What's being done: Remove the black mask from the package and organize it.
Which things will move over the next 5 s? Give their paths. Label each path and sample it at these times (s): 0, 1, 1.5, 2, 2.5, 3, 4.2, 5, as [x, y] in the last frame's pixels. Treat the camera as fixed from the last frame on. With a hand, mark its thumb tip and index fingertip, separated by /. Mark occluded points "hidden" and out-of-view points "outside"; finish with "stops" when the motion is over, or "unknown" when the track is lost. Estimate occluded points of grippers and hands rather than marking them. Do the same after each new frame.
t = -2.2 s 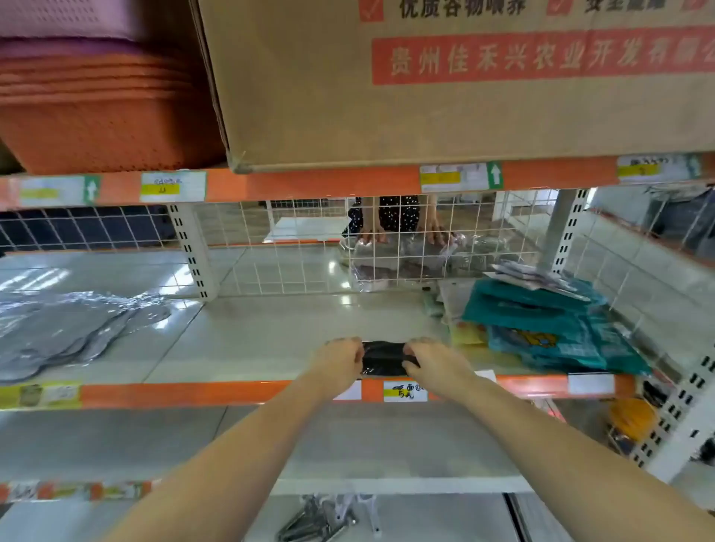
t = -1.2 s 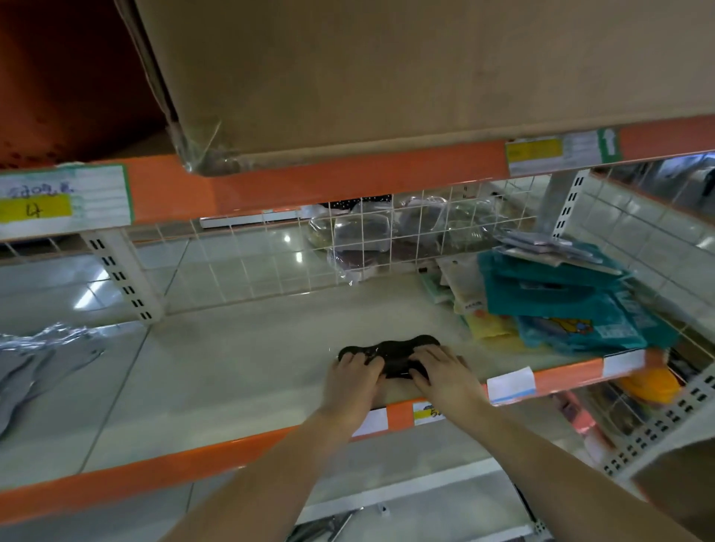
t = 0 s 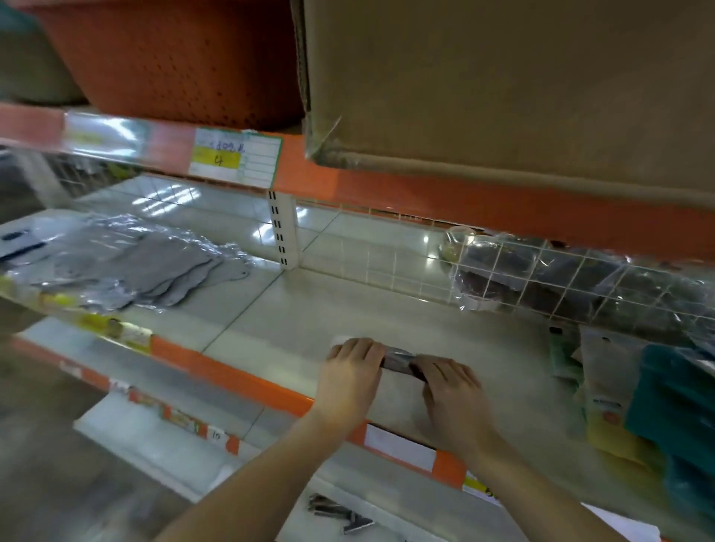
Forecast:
black mask in clear wrapper: [397, 361] [124, 331] outside outside outside outside [11, 198] [36, 213]
white mask in clear wrapper: hidden hidden hidden hidden hidden [35, 221] [35, 221] outside
left hand: [371, 371]/[378, 358] [109, 347]/[123, 326] outside outside outside outside outside/[12, 211] [30, 225]/[56, 216]
right hand: [434, 391]/[417, 367] [157, 341]/[161, 323] [25, 316]/[5, 308] outside outside outside [17, 235]/[49, 239] [48, 240]/[74, 233]

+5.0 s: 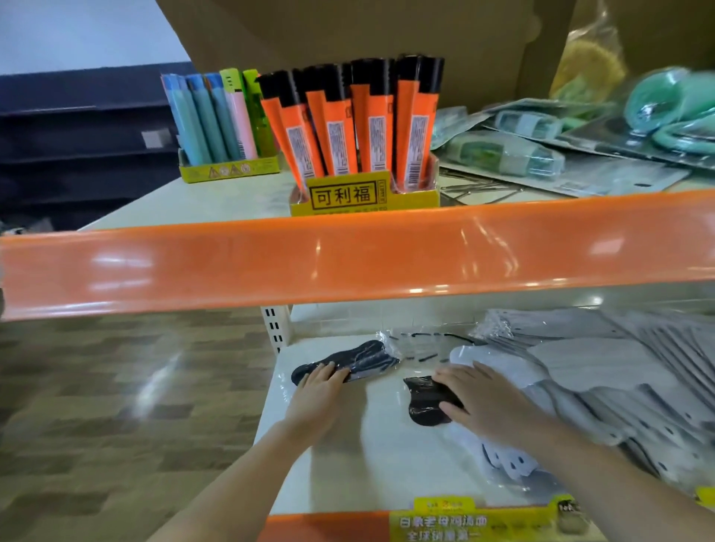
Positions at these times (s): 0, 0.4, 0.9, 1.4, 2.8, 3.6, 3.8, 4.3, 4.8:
black mask in clear wrapper: [341, 364] [328, 369] [329, 362] [350, 365] [339, 350] stops
black mask in clear wrapper: [430, 400] [430, 400] [430, 400] [430, 400] [430, 400] [452, 382] [455, 383] [453, 390] [434, 370]
white mask in clear wrapper: [492, 367] [516, 363] [521, 369] stops
left hand: [323, 388]/[344, 357] [305, 385]/[328, 359] [313, 383]/[325, 359] [351, 373]/[350, 367] [344, 371]/[337, 355] [448, 442]/[454, 436] [442, 410]/[449, 398] [427, 392]/[426, 373] [394, 355]/[409, 379]
right hand: [441, 403]/[432, 374] [457, 375]/[455, 366] [385, 366]/[386, 346] [446, 357]/[471, 355] [359, 376]/[361, 349] [458, 396]/[453, 386] [453, 402]/[448, 385] [453, 392]/[451, 390] [441, 362]/[425, 365]

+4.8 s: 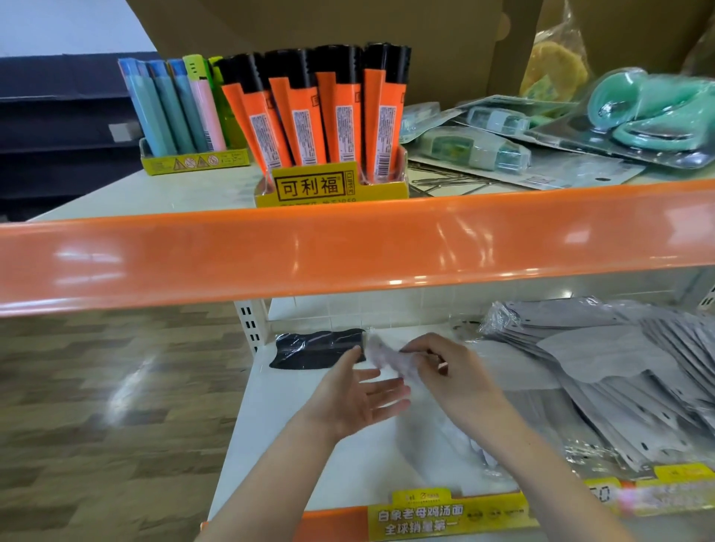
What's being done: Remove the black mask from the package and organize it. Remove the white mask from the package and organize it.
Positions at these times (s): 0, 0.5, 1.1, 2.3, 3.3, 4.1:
black mask in clear wrapper: [399, 360] [332, 382] [352, 386] [321, 358] stops
left hand: [372, 350]/[387, 374] [309, 382]/[312, 373] [346, 374]/[359, 383] [301, 377]/[315, 359] [348, 378]/[351, 379] [456, 376]/[450, 353]
right hand: [417, 356]/[402, 359] [417, 402]/[387, 398] [371, 393]/[367, 394] [360, 365]/[348, 358] [380, 365]/[373, 361] [500, 403]/[491, 353]

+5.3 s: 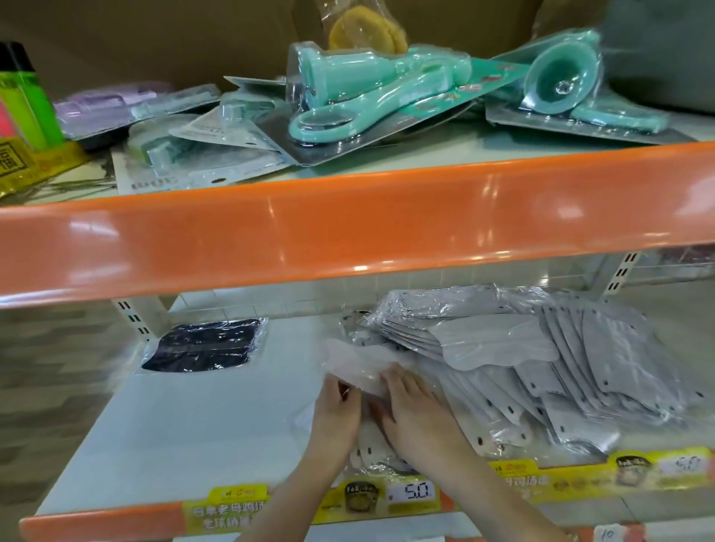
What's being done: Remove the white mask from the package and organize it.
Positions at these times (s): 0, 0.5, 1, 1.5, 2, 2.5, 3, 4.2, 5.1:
black mask in clear wrapper: hidden hidden hidden [311, 380] [268, 386] [227, 435] [223, 423] [188, 361] [181, 365]
white mask in clear wrapper: [366, 367] [399, 338] [367, 382] [392, 363] [410, 364] stops
left hand: [354, 387]/[360, 378] [411, 384]/[417, 365] [368, 405]/[369, 380] [314, 393]/[311, 406] [250, 383]/[261, 374] [224, 412]/[237, 409] [230, 449]/[233, 414] [192, 411]/[196, 389] [233, 382]/[240, 364]
right hand: [373, 397]/[385, 377] [424, 379]/[424, 346] [361, 405]/[358, 367] [373, 395]/[384, 366] [317, 404]/[302, 350] [255, 473]/[255, 411] [260, 422]/[247, 403] [225, 377]/[222, 376] [249, 386]/[250, 382]

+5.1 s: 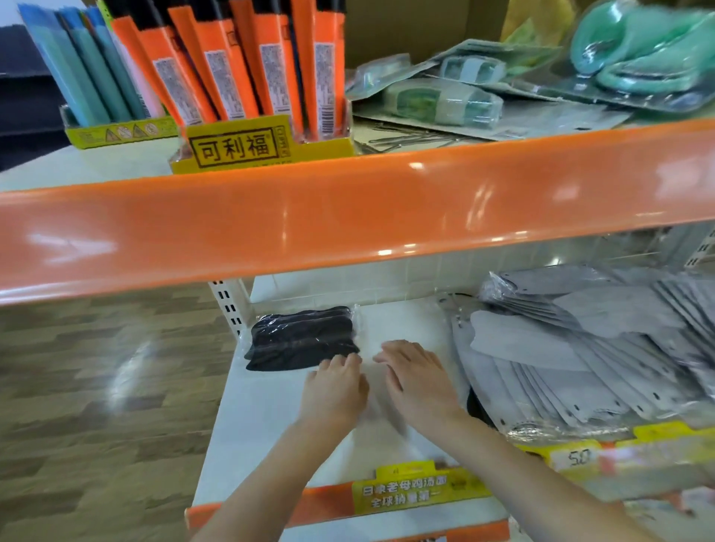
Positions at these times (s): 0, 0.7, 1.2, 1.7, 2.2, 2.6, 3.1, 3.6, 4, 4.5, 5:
black mask in clear wrapper: [478, 408] [486, 396] [494, 381] [466, 354] [409, 368] [367, 381] [319, 333] [310, 342] [311, 360] [298, 361] [310, 358]
left hand: [359, 365]/[357, 349] [485, 433]/[465, 432] [497, 398]/[476, 369] [436, 352]/[445, 359] [380, 373]/[391, 358] [316, 346]/[324, 338] [293, 352]/[292, 342] [267, 372]/[280, 359] [288, 394]/[294, 371] [308, 414]/[306, 385] [422, 402]/[429, 404]
right hand: [388, 366]/[377, 364] [509, 415]/[505, 387] [519, 398]/[511, 364] [503, 385]/[506, 374] [443, 375]/[434, 336] [413, 369]/[409, 371] [365, 345]/[347, 325] [353, 371]/[339, 359] [343, 394]/[333, 378] [333, 384]/[329, 370] [437, 392]/[427, 389]

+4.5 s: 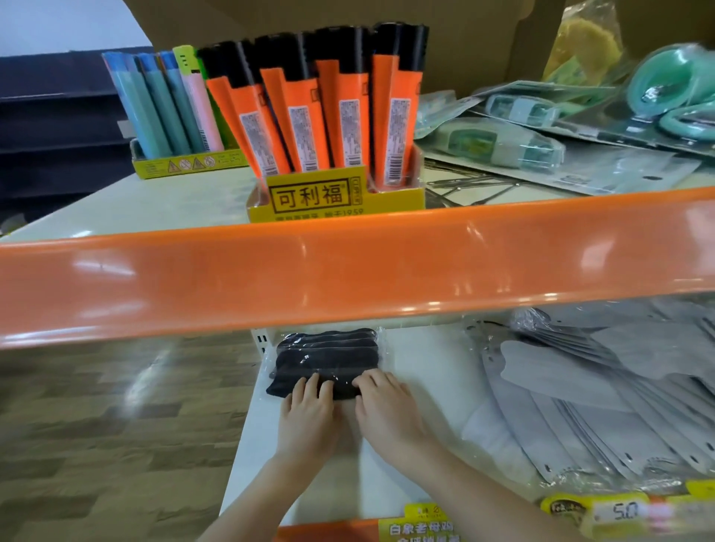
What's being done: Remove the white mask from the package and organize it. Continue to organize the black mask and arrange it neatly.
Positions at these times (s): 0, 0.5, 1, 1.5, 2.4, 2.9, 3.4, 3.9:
black mask in clear wrapper: hidden hidden hidden [522, 409] [502, 400] [465, 383] [405, 395] [343, 376]
left hand: [331, 439]/[329, 408] [452, 436]/[459, 438] [522, 438]/[523, 431] [535, 425]/[519, 392] [479, 372]/[480, 382] [424, 399]/[442, 393] [362, 399]/[380, 396] [297, 393]/[313, 386]
right hand: [357, 410]/[354, 394] [468, 427]/[456, 423] [538, 492]/[551, 443] [557, 443]/[548, 427] [551, 424]/[536, 402] [514, 381]/[508, 351] [460, 410]/[441, 400] [393, 407]/[372, 389]

